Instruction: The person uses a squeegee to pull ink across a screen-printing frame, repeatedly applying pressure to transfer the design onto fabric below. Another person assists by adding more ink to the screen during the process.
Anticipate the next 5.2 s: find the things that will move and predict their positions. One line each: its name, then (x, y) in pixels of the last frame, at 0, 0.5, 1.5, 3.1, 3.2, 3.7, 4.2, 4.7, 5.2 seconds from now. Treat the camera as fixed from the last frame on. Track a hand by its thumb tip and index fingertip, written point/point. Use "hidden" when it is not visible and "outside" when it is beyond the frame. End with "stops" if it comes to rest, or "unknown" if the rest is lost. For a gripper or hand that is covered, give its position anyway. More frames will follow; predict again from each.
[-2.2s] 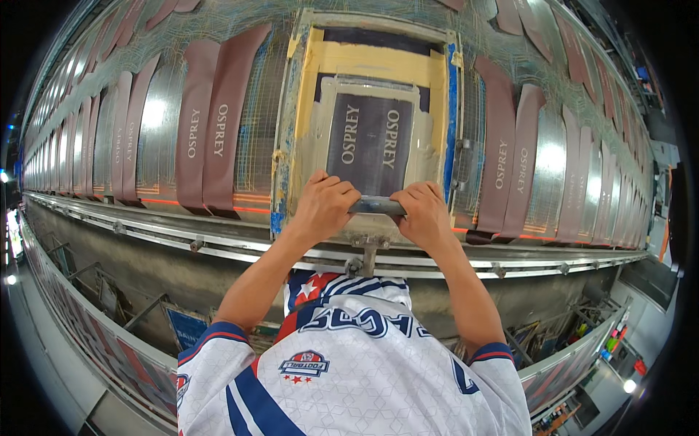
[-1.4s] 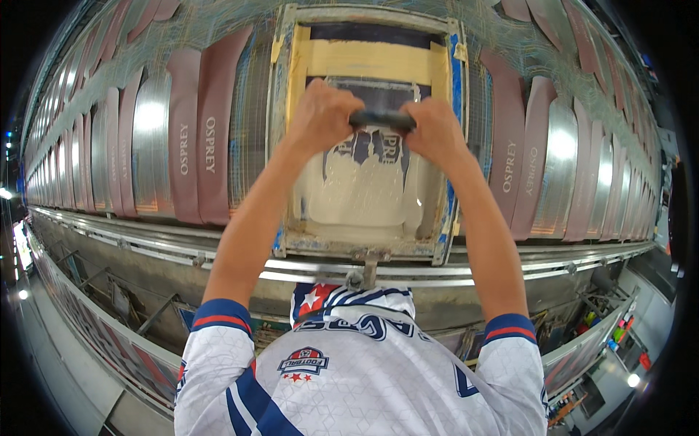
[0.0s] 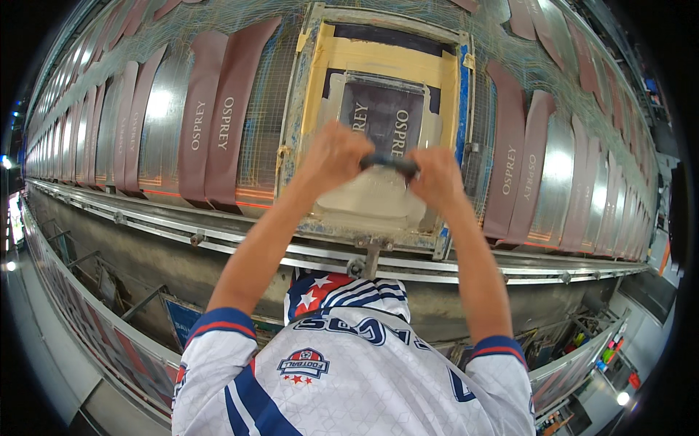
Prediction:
gray-handled squeegee: (386, 163) (379, 197) (375, 168) (213, 102) (203, 156) (213, 84) (207, 105) (198, 164) (217, 63)
taped screen-printing frame: (379, 126) (384, 120) (377, 119) (218, 108) stops
left hand: (365, 163)/(364, 158) (362, 200)/(365, 189) (354, 174)/(361, 165) (198, 106)/(194, 101) (190, 152)/(188, 148) (200, 95)/(195, 89) (194, 114)/(189, 107) (185, 165)/(182, 159) (205, 77)/(201, 67)
right hand: (407, 173)/(411, 164) (483, 129)/(488, 132) (483, 132)/(484, 138) (234, 113)/(238, 99) (228, 162)/(226, 145) (231, 95)/(237, 85) (228, 118)/(231, 106) (220, 169)/(219, 156) (234, 71)/(240, 63)

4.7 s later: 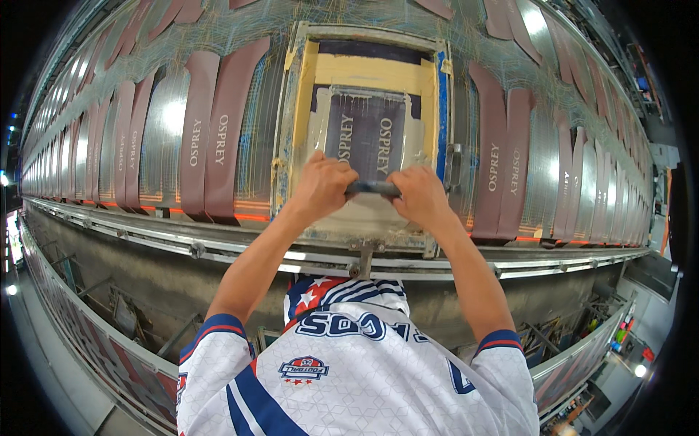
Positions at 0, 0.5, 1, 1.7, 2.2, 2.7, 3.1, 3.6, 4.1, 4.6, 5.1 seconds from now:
gray-handled squeegee: (369, 189) (377, 89) (366, 204) (359, 181) (364, 165) (225, 199) (212, 194) (226, 92) (215, 201) (233, 91) (219, 179)
taped screen-printing frame: (366, 134) (366, 134) (366, 134) (362, 131) (364, 133) (249, 129) (241, 128) (233, 129) stops
left hand: (352, 189)/(351, 182) (363, 100)/(358, 89) (349, 206)/(351, 197) (348, 190)/(347, 178) (345, 173)/(355, 163) (221, 208)/(217, 196) (207, 200)/(204, 189) (215, 102)/(214, 93) (205, 202)/(202, 195) (222, 103)/(220, 94) (209, 176)/(204, 172)
right hand: (394, 195)/(394, 183) (401, 103)/(401, 95) (385, 209)/(389, 197) (460, 140)/(461, 147) (466, 138)/(467, 147) (326, 116)/(334, 123) (311, 116)/(320, 122) (234, 99)/(248, 88) (234, 207)/(230, 193) (247, 99)/(255, 91) (241, 185)/(240, 172)

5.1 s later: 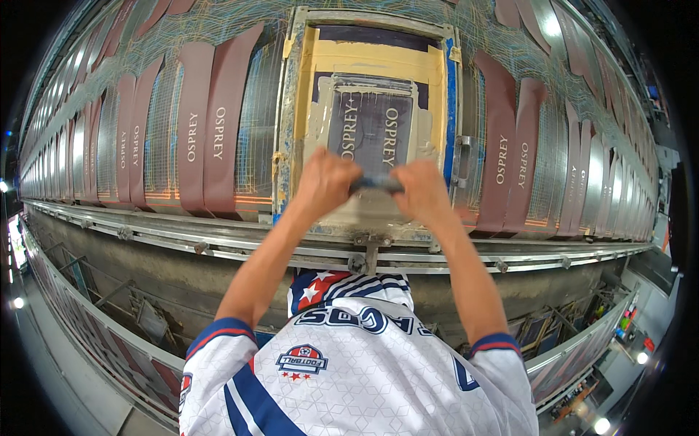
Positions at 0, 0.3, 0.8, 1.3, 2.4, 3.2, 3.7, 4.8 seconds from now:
gray-handled squeegee: (372, 183) (372, 196) (382, 75) (373, 191) (377, 83) (220, 200) (216, 193) (205, 83)
taped screen-printing frame: (370, 122) (370, 122) (370, 122) (370, 122) (367, 113) (245, 118) (236, 121) (213, 120)
left hand: (357, 178)/(354, 174) (352, 200)/(356, 188) (367, 86)/(366, 72) (357, 188)/(356, 181) (363, 100)/(360, 84) (206, 208)/(206, 197) (206, 177)/(212, 180) (194, 96)/(193, 86)
right hand: (398, 190)/(398, 176) (395, 206)/(395, 191) (401, 87)/(408, 81) (393, 198)/(399, 184) (470, 131)/(471, 140) (318, 105)/(329, 111) (302, 111)/(311, 116) (218, 92)/(226, 75)

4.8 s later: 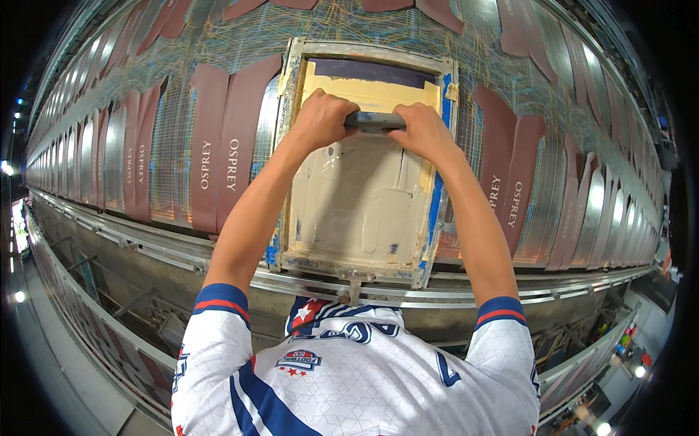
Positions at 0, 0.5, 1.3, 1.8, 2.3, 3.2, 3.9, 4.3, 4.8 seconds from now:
gray-handled squeegee: (371, 121) (363, 238) (374, 126) (363, 235) (376, 127) (359, 234) (327, 234) (225, 215) (227, 215)
taped screen-printing frame: (364, 159) (364, 159) (364, 159) (364, 159) (364, 159) (364, 159) (341, 150) (244, 140) (249, 149)
left hand: (353, 131)/(353, 119) (341, 242)/(347, 232) (359, 139)/(356, 126) (342, 242)/(347, 230) (359, 137)/(356, 126) (339, 241)/(344, 229) (306, 239)/(310, 227) (219, 223)/(218, 212) (217, 224)/(216, 213)
right hand: (390, 136)/(398, 121) (382, 248)/(384, 234) (394, 143)/(400, 131) (384, 248)/(384, 236) (397, 144)/(402, 129) (383, 238)/(392, 224) (435, 159)/(438, 166) (312, 151)/(323, 154) (313, 165)/(330, 159)

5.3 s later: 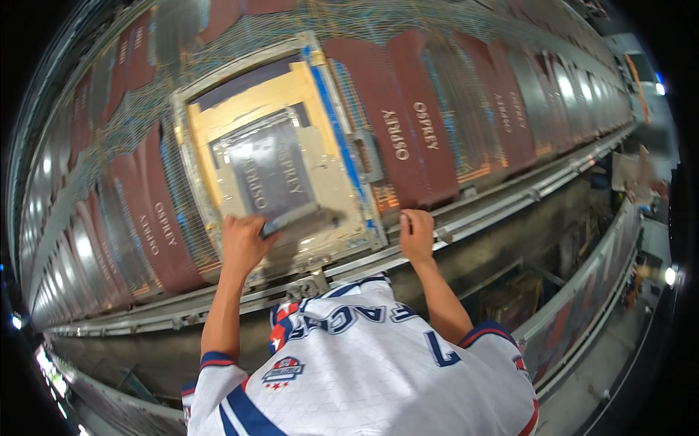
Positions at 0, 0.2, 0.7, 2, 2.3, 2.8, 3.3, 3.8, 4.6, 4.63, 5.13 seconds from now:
gray-handled squeegee: (278, 223) (252, 157) (265, 207) (273, 267) (271, 266) (269, 266) (270, 265) (274, 265) (277, 263) (277, 262) (293, 256)
left hand: (276, 235)/(267, 224) (253, 173)/(241, 162) (258, 217)/(248, 209) (265, 266)/(262, 254) (264, 266)/(261, 255) (264, 266)/(261, 255) (264, 266)/(261, 255) (266, 265)/(265, 252) (268, 263)/(267, 251) (269, 263)/(267, 250) (274, 272)/(279, 251)
right hand: (401, 218)/(403, 212) (405, 217)/(406, 212) (403, 216)/(405, 211) (392, 240)/(396, 239) (391, 240)/(395, 239) (391, 240)/(395, 238) (391, 240)/(395, 238) (392, 241)/(396, 238) (393, 239)/(397, 238) (393, 239)/(397, 238) (388, 205)/(390, 204)

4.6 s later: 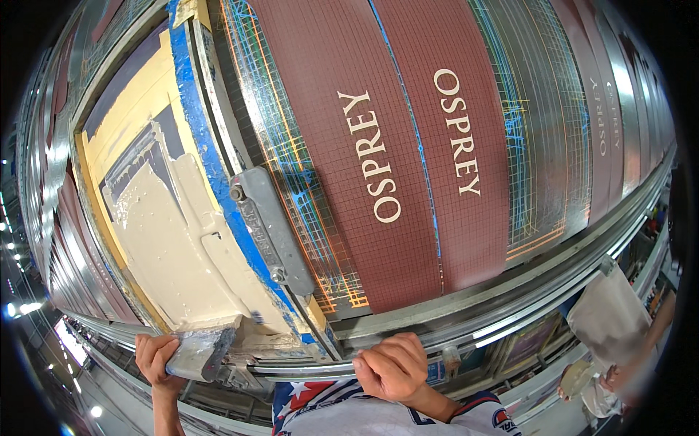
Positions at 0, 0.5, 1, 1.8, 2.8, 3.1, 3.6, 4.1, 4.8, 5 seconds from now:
gray-handled squeegee: (192, 353) (213, 345) (131, 163) (215, 314) (215, 307) (195, 273) (154, 155) (223, 312) (159, 304) (139, 305)
taped screen-printing frame: (175, 196) (175, 196) (175, 196) (175, 196) (175, 196) (175, 196) (175, 196) (175, 196) (134, 220) (114, 240)
left hand: (186, 350)/(174, 344) (198, 355)/(191, 341) (130, 189)/(120, 176) (202, 317)/(190, 315) (199, 307)/(192, 308) (186, 281)/(173, 280) (150, 180)/(139, 172) (209, 313)/(203, 311) (158, 311)/(149, 304) (141, 312)/(132, 306)
right hand: (353, 357)/(362, 355) (329, 341)/(335, 337) (148, 169)/(150, 139) (247, 315)/(230, 303) (248, 304)/(229, 297) (230, 276)/(213, 262) (180, 153)/(178, 133) (224, 278)/(217, 240) (170, 183)/(189, 173) (138, 213)/(151, 202)

